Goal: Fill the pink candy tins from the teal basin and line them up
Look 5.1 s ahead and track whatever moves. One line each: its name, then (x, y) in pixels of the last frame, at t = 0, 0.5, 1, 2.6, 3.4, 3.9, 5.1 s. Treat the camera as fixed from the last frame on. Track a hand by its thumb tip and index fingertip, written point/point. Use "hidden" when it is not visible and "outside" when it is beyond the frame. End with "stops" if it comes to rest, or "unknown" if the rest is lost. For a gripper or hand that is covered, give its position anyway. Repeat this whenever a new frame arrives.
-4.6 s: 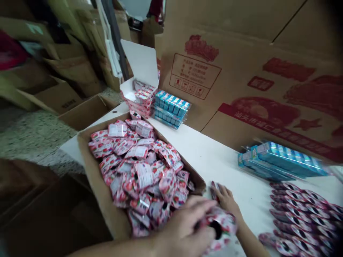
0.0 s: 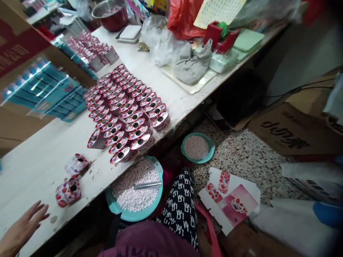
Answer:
pink candy tin: (69, 192) (69, 192) (70, 193) (106, 209) (116, 201) (114, 200) (109, 208)
narrow metal scoop: (147, 186) (147, 186) (147, 186) (133, 188) (110, 212) (140, 187) (130, 196)

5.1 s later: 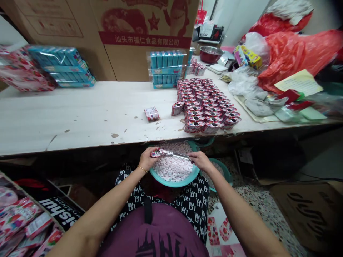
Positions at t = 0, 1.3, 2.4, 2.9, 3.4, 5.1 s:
pink candy tin: (158, 153) (174, 112) stops
pink candy tin: (152, 114) (140, 117) (163, 153) (161, 152) (160, 153) (175, 117)
narrow metal scoop: (180, 156) (179, 159) hidden (178, 159) (176, 152) (187, 158)
left hand: (159, 157)/(159, 150) (147, 124)/(143, 113) (165, 158)/(167, 149) (165, 155)/(161, 148) (160, 158)/(163, 148) (137, 126)/(135, 120)
right hand: (189, 158)/(185, 158) (181, 160)/(177, 160) unknown

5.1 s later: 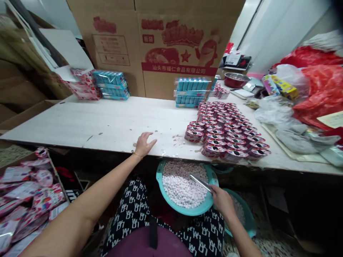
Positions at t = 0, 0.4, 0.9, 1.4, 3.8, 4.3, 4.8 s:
pink candy tin: hidden hidden hidden (42, 192) (167, 173) (174, 174) (177, 172)
narrow metal scoop: (201, 183) (192, 185) (197, 188) (203, 191) hidden (191, 176) (191, 172)
left hand: (158, 140)/(156, 135) (188, 151)/(190, 149) (74, 187)/(72, 177) (44, 196)/(36, 185) (160, 169)/(165, 170) (171, 169)/(173, 170) (172, 170)/(173, 170)
right hand: (212, 191)/(207, 187) (203, 193)/(199, 190) unknown

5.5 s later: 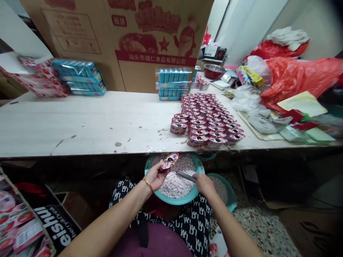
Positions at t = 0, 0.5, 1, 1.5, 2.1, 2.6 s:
pink candy tin: (169, 162) (179, 133) stops
pink candy tin: hidden hidden (17, 237) (11, 230) (166, 165) (167, 169)
narrow metal scoop: (185, 176) (184, 177) (180, 178) (176, 171) (187, 164) (182, 169)
left hand: (163, 160)/(166, 160) (168, 125)/(170, 128) (14, 251)/(12, 231) (33, 220)/(46, 212) (166, 165)/(163, 161) (163, 166)/(165, 166)
right hand: (198, 180)/(193, 180) (196, 180)/(191, 181) (185, 180)/(182, 178) (182, 175)/(181, 174) (198, 173)/(195, 171) (192, 172)/(187, 173)

